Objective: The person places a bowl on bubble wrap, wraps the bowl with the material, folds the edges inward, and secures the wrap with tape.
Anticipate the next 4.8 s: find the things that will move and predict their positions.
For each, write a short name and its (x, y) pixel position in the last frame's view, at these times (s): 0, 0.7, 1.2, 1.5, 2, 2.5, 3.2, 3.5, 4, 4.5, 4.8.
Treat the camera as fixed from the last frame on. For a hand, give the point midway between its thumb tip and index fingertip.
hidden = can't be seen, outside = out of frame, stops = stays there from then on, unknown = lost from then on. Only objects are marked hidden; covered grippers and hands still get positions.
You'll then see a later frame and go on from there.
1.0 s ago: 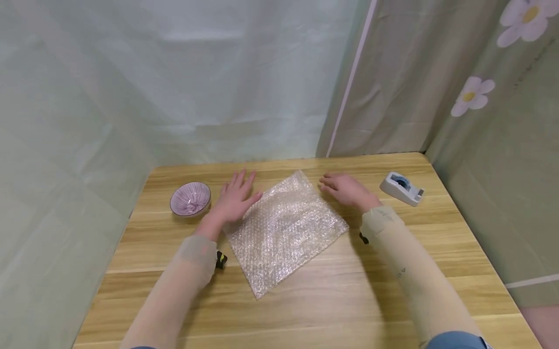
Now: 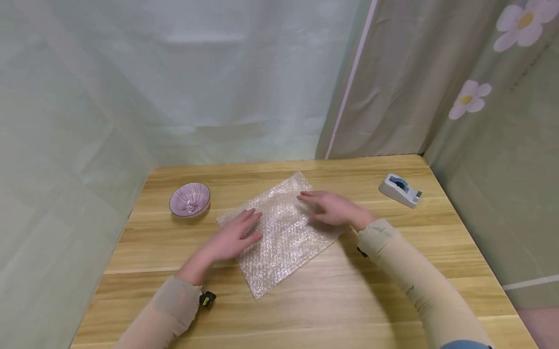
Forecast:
clear bubble wrap sheet: (282, 228) (282, 228) (282, 223) (285, 222) (290, 220) (294, 222) stops
right hand: (294, 209) (295, 222) (298, 221) (299, 220) (302, 224) (318, 229) (320, 230) unknown

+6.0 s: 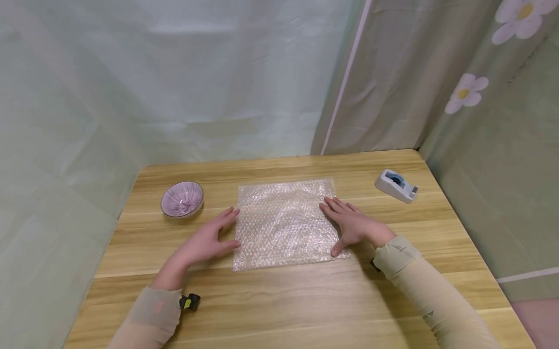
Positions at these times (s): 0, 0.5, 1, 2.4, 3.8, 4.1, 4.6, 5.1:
purple striped bowl: (182, 200) (182, 200) (182, 200) (182, 200) (182, 200) (182, 201) (197, 201) (233, 203)
left hand: (229, 227) (186, 204) (152, 201) (164, 208) (164, 208) (164, 208) (178, 208) (214, 210)

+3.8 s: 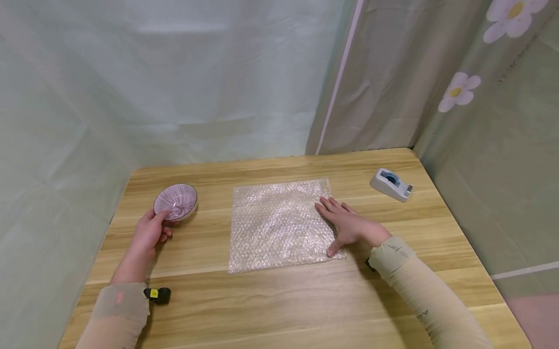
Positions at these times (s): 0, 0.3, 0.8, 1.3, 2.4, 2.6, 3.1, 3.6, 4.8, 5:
purple striped bowl: (176, 203) (175, 203) (191, 203) (228, 204) (289, 210) stops
left hand: (158, 210) (158, 211) (172, 211) (208, 212) (267, 212) (270, 212) (271, 213) (269, 213) (246, 204) (247, 204)

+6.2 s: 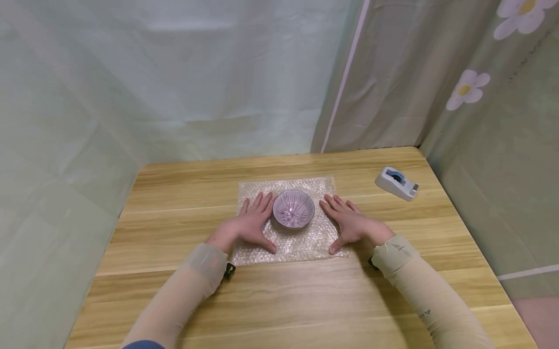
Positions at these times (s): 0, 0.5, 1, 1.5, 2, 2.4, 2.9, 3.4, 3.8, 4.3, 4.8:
right hand: (316, 227) (316, 227) (318, 228) (323, 249) (327, 244) (326, 243) (324, 239) (323, 230) (317, 222) (307, 216) (294, 206)

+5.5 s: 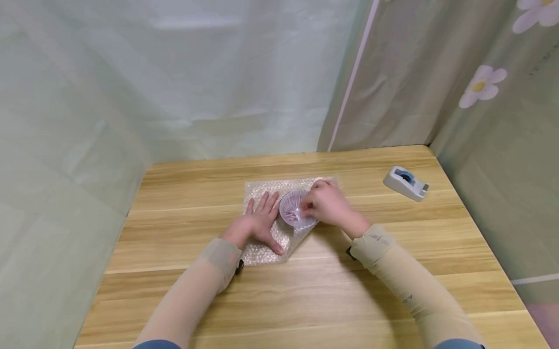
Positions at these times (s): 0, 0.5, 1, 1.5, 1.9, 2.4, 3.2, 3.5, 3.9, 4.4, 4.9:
left hand: (273, 226) (272, 226) (273, 226) (271, 221) (277, 205) (289, 221) (294, 225) (295, 228) (296, 231) (297, 234) (296, 236)
right hand: (292, 213) (296, 216) (291, 205) (290, 198) (291, 198) (292, 197) (293, 196) (292, 196) (292, 196) (310, 168) (329, 179)

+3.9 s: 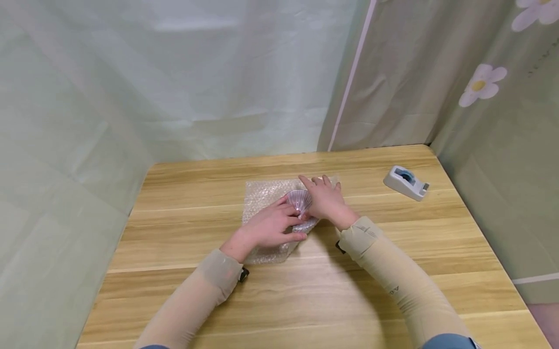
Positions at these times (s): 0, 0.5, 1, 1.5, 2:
right hand: (292, 196) (309, 168) (329, 178) (322, 184) (320, 183)

